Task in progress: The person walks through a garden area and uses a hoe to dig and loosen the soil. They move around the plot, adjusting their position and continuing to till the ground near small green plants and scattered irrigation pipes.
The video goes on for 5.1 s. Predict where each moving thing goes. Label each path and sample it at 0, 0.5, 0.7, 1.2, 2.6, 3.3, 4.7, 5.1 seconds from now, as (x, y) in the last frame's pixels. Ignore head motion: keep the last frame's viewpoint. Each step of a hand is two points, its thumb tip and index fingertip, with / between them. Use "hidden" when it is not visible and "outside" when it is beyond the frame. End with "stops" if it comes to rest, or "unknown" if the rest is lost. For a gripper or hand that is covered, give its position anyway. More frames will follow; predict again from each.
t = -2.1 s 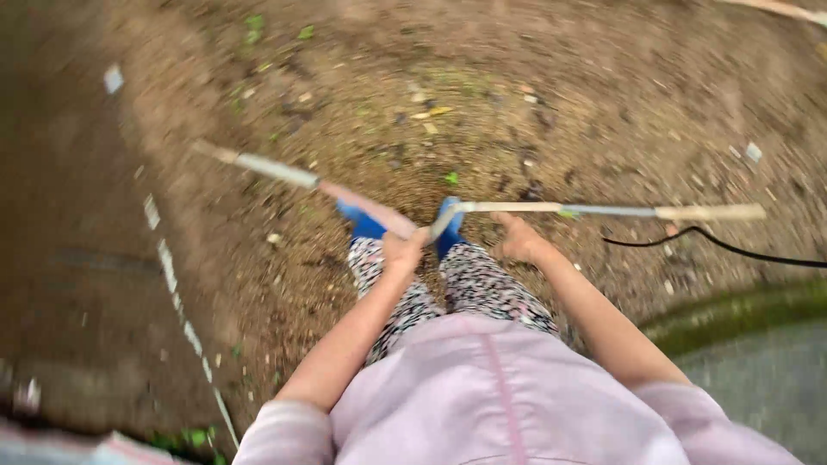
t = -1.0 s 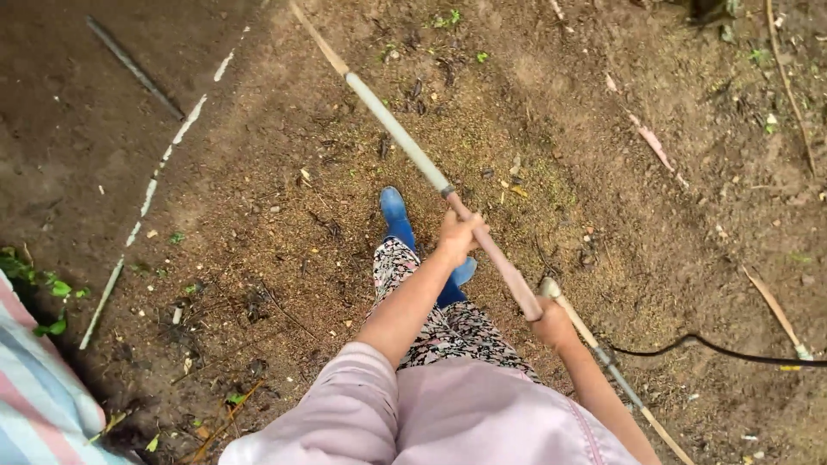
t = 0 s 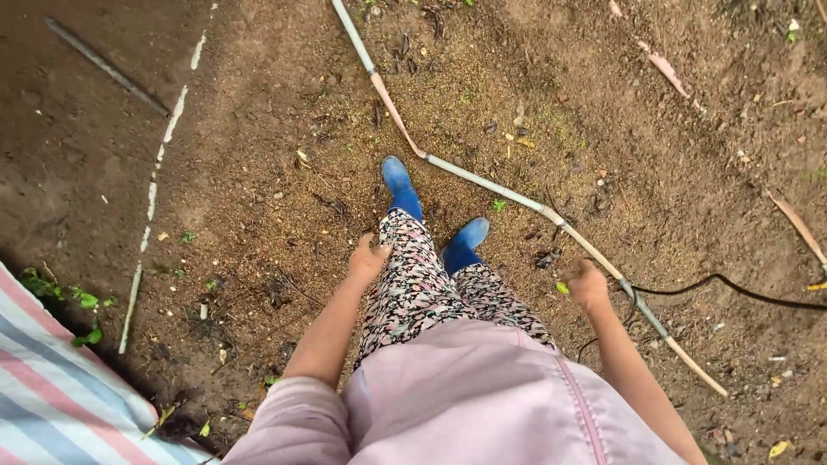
left hand: (391, 243)/(372, 234) (335, 255)/(327, 253) (289, 250)/(285, 253) (231, 186)/(231, 191) (252, 258)/(257, 263) (241, 263)/(247, 263) (246, 374)/(259, 376) (176, 293)/(186, 292)
right hand: (554, 276)/(565, 266) (536, 232)/(549, 219) (513, 187)/(524, 172) (465, 145)/(479, 130) (426, 81)/(434, 70) (434, 71)/(431, 69) (283, 167)/(280, 158) (276, 169)/(287, 158)

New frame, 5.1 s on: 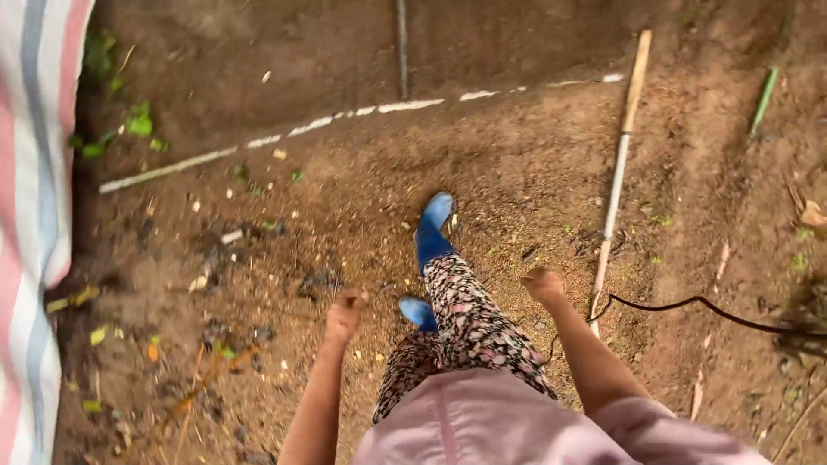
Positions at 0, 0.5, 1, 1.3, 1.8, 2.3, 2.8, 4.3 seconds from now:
short dark gray pipe: (402, 39) (402, 39) (402, 39) (402, 39) (402, 39) (407, 55) (409, 56) (260, 50)
left hand: (364, 300)/(361, 299) (389, 211)/(394, 203) (401, 162)/(401, 165) (402, 151)/(402, 152) (397, 144)/(399, 147) (393, 140)/(395, 142) (397, 137)/(398, 140) (316, 65)/(323, 63)
right hand: (515, 280)/(523, 275) (465, 159)/(462, 153) (412, 122)/(405, 119) (393, 106)/(392, 92) (398, 109)/(391, 98) (399, 81)/(405, 74) (403, 86)/(408, 79) (399, 143)/(415, 110)

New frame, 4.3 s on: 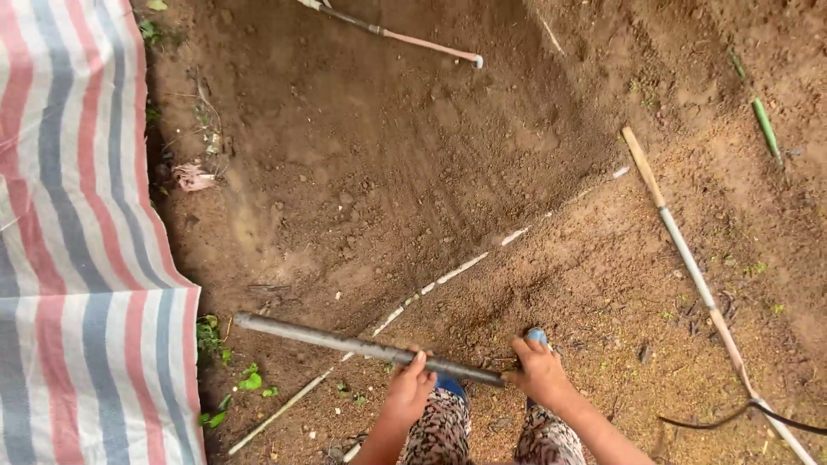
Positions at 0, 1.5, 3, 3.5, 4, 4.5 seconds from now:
short dark gray pipe: (370, 349) (546, 261) hidden hidden hidden hidden
left hand: (425, 355)/(428, 348) (361, 429)/(354, 423) (669, 336)/(652, 316) (751, 356)/(737, 339) outside outside
right hand: (507, 376)/(505, 338) (544, 324)/(543, 309) outside outside outside outside

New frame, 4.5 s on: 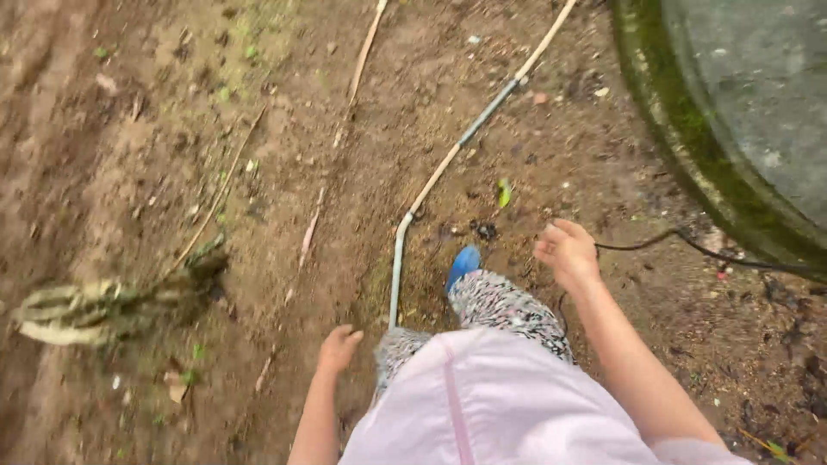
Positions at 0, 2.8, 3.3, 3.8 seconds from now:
long jointed pipe with tan, gray and pink sections: (397, 278) (422, 138) (460, 108) (490, 138)
right hand: (551, 222)/(559, 219) (477, 100)/(487, 109) (478, 89)/(485, 95) (475, 57)/(488, 52)

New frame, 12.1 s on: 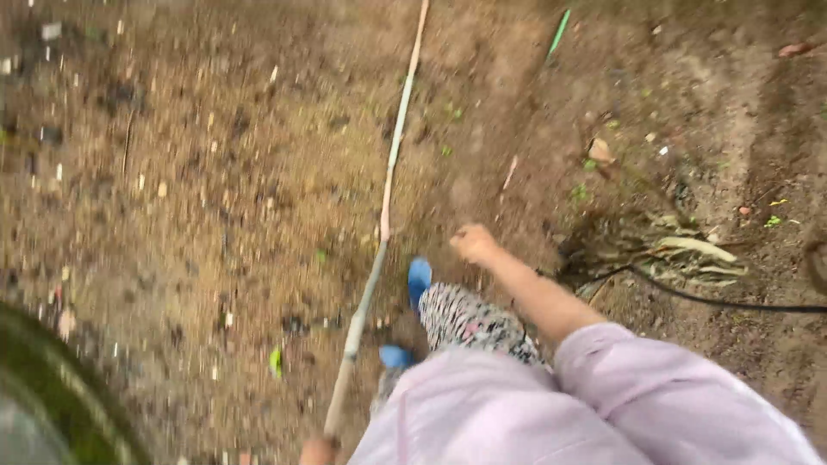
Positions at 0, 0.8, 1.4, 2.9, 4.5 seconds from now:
long jointed pipe with tan, gray and pink sections: (370, 287) (352, 301) (358, 305) (374, 272) (374, 272)
left hand: (330, 428)/(327, 436) (338, 450)/(339, 455) (340, 461)/outside (380, 441)/(370, 436) unknown
right hand: (454, 236)/(460, 232) (453, 348)/(458, 333) (439, 345)/(443, 330) (452, 349)/(458, 332) (667, 209)/(673, 209)

